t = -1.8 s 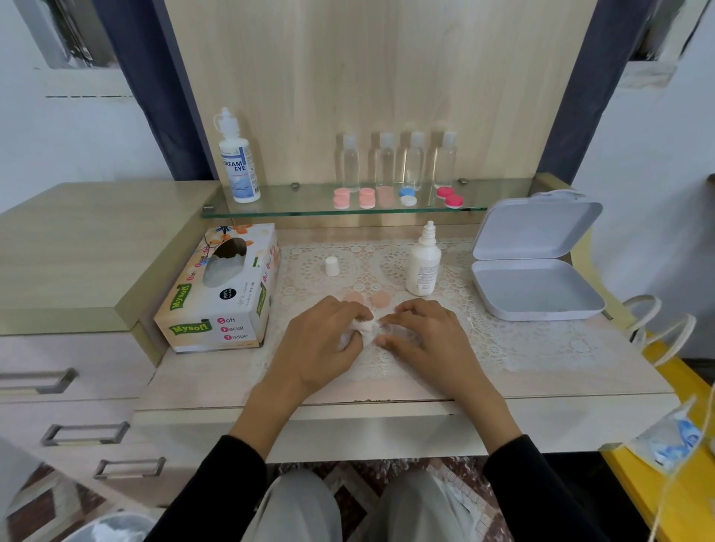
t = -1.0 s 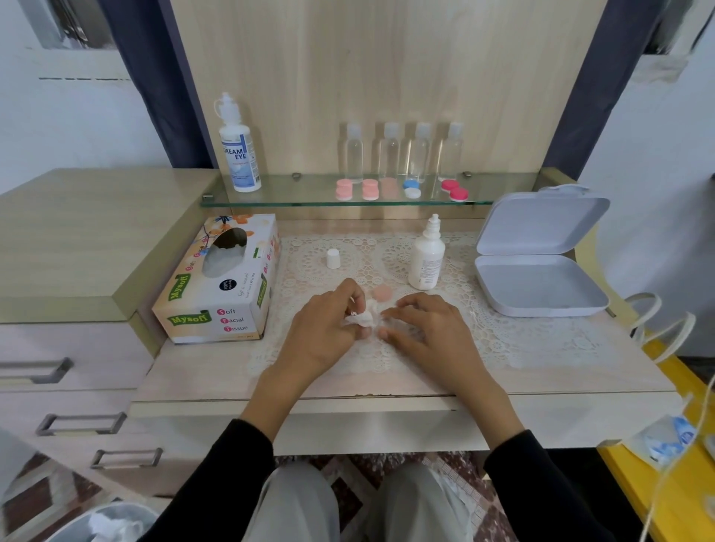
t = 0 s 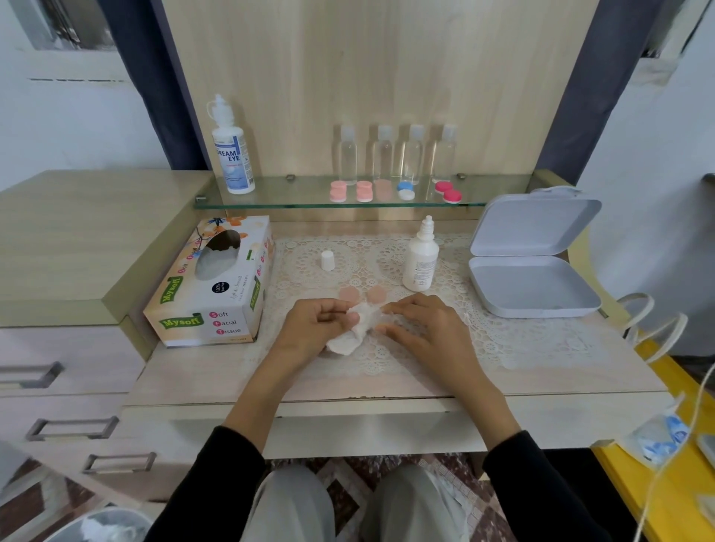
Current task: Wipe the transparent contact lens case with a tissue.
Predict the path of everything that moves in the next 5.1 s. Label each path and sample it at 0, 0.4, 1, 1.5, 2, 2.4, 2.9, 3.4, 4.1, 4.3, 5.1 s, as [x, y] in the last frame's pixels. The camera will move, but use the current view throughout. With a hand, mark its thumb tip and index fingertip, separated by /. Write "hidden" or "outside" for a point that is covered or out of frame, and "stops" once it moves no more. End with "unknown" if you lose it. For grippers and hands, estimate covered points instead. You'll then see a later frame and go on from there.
white tissue: [353, 331] [330, 319] [359, 329] [361, 326] [362, 319] [364, 318] [363, 314] [356, 322] [365, 338] [369, 340] [351, 339]
transparent contact lens case: [382, 322] [373, 323] [381, 328] [381, 328] [382, 329] [380, 329] [380, 329] [381, 328] [391, 330] [395, 330] [380, 327]
left hand: [355, 317]/[357, 309] [337, 297]/[338, 290] [369, 324]/[373, 312] [359, 324]/[363, 311] [371, 320]/[376, 307] [372, 326]/[376, 305] [371, 331]/[366, 308] [364, 322]/[361, 307] [357, 328]/[361, 311] [373, 334]/[365, 313] [348, 325]/[349, 305]
right hand: [378, 321]/[381, 308] [375, 328]/[382, 316] [372, 329]/[380, 318] [374, 329]/[379, 320] [374, 328]/[383, 323] [373, 328]/[384, 322] [374, 328]/[379, 318] stops

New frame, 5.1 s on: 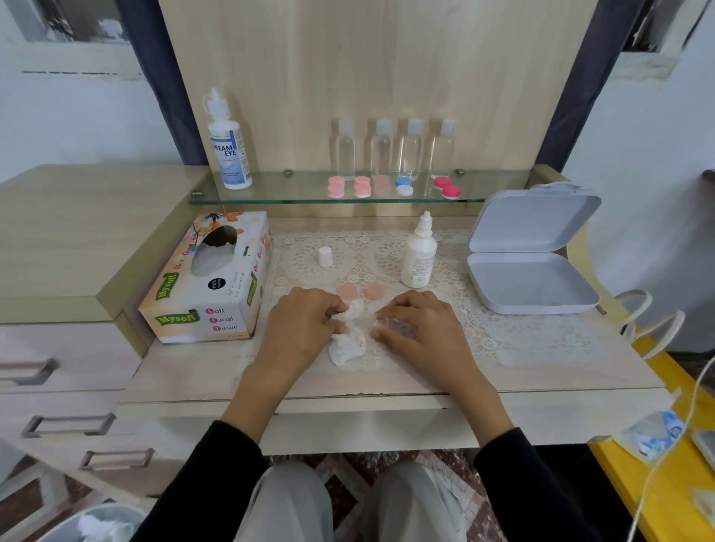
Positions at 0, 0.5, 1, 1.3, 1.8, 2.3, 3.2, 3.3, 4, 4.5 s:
white tissue: [349, 335] [366, 308] [393, 311] [405, 304] [399, 333] [380, 329] [376, 332] [376, 331] [378, 313] [379, 312]
transparent contact lens case: [378, 324] [372, 325] [367, 326] [363, 326] [361, 325] stops
left hand: [346, 321]/[347, 302] [362, 305]/[353, 292] [364, 310]/[374, 288] [373, 330]/[365, 306] [366, 330]/[364, 309] stops
right hand: [373, 325]/[376, 314] [383, 309]/[377, 287] [396, 305]/[395, 302] [408, 300]/[411, 296] [379, 325]/[378, 324] [381, 326]/[379, 328] [380, 322]/[379, 325] [379, 323]/[378, 325] [386, 319]/[380, 317] [394, 309]/[384, 308]

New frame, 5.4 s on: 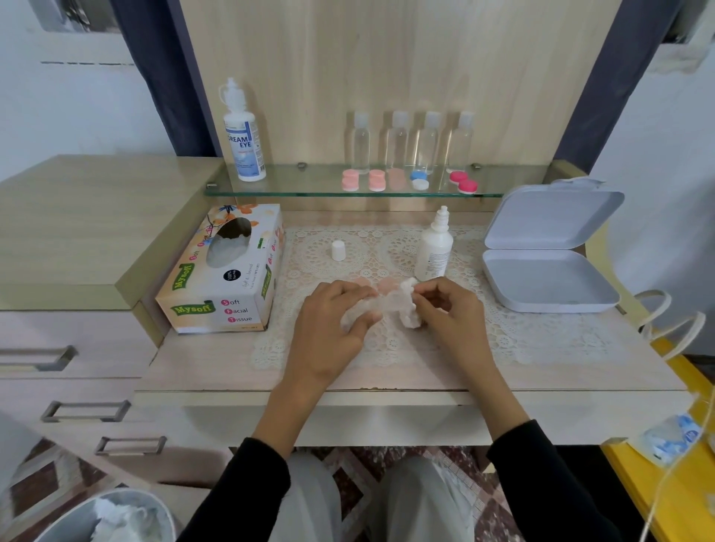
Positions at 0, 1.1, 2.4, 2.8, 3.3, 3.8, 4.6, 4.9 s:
white tissue: [400, 303] [392, 302] [410, 285] [314, 317] [74, 434] outside outside outside
left hand: [382, 308]/[377, 289] [377, 316]/[377, 291] [358, 317]/[361, 300] [255, 350]/[267, 326] [62, 420]/[73, 397] outside outside [36, 497]/[56, 469]
right hand: [414, 300]/[410, 297] [400, 321]/[386, 291] [411, 295]/[412, 283] [324, 325]/[323, 305] [118, 429]/[107, 408] outside outside/[86, 541] [104, 504]/[75, 487]

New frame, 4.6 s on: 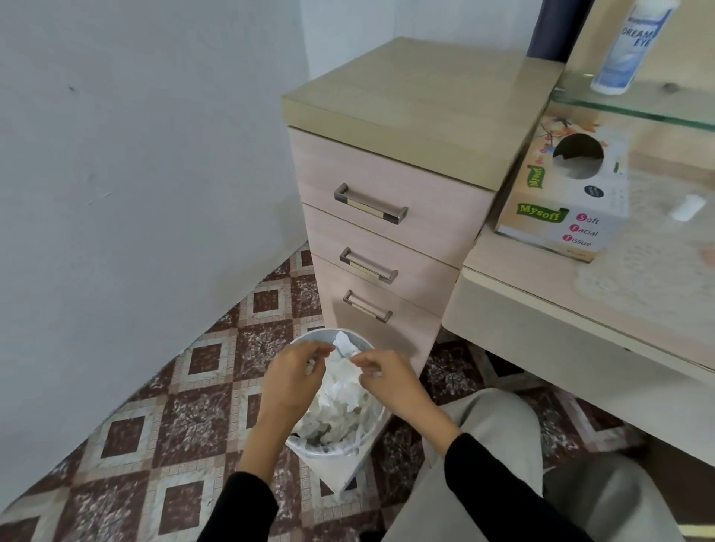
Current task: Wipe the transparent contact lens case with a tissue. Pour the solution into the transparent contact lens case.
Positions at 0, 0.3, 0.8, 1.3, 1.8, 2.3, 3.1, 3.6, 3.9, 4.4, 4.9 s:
white tissue: [344, 351] [361, 373] hidden hidden hidden hidden hidden hidden hidden hidden hidden
left hand: [319, 359]/[332, 347] [365, 309]/[383, 297] [590, 278]/[613, 271] outside outside outside outside outside outside stops
right hand: [364, 375]/[352, 356] [407, 340]/[388, 316] [641, 297]/[627, 279] outside outside outside outside outside outside outside outside

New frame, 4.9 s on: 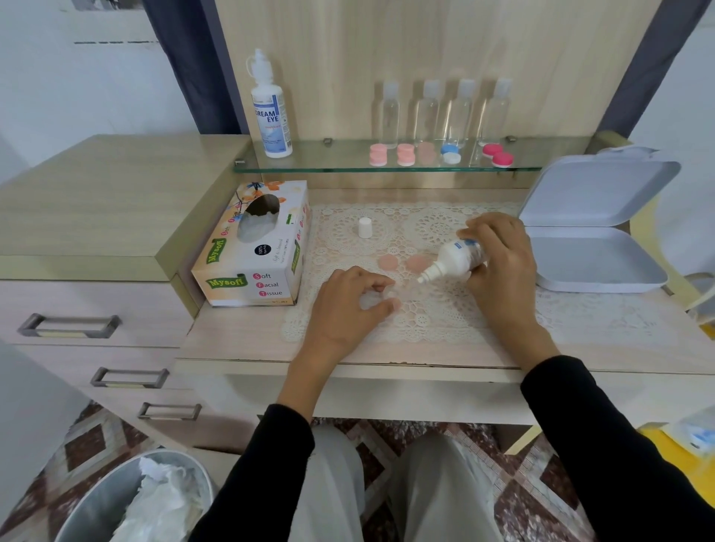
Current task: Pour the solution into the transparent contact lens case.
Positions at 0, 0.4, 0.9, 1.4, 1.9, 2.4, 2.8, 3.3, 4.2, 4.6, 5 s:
small white solution bottle: [456, 258] [455, 262] [456, 265] [457, 265] [458, 252] [467, 236] stops
pale pink lens case cap: [388, 263] [388, 263] [388, 263] [388, 263] [388, 263] [388, 263] [388, 263] [388, 263] [385, 271] [381, 272] [392, 288]
left hand: [401, 299]/[395, 278] [400, 298]/[395, 278] [398, 295]/[396, 277] [398, 295]/[396, 277] [399, 296]/[395, 276] [397, 295]/[395, 275] [397, 295]/[396, 275] [398, 296]/[397, 276] [385, 269]/[386, 268] [387, 271]/[386, 263] [399, 294]/[401, 281]
right hand: [470, 253]/[467, 235] [483, 255]/[466, 237] [483, 250]/[468, 239] [482, 253]/[468, 243] [467, 272]/[469, 240] [439, 260]/[466, 232] [440, 262]/[470, 231] [412, 302]/[412, 281] stops

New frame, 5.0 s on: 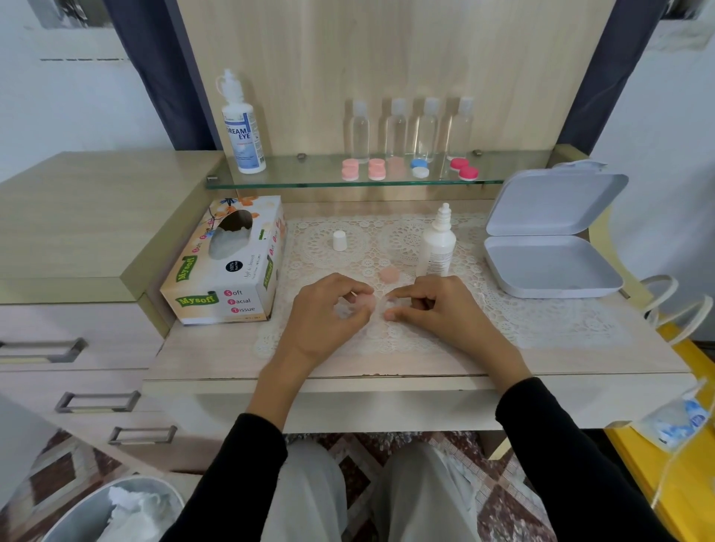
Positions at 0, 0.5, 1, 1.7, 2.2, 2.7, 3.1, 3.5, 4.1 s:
left hand: [372, 306]/[373, 293] [375, 307]/[378, 294] [379, 313]/[377, 293] [381, 314]/[378, 294] [369, 313]/[381, 294] [378, 319]/[377, 294] stops

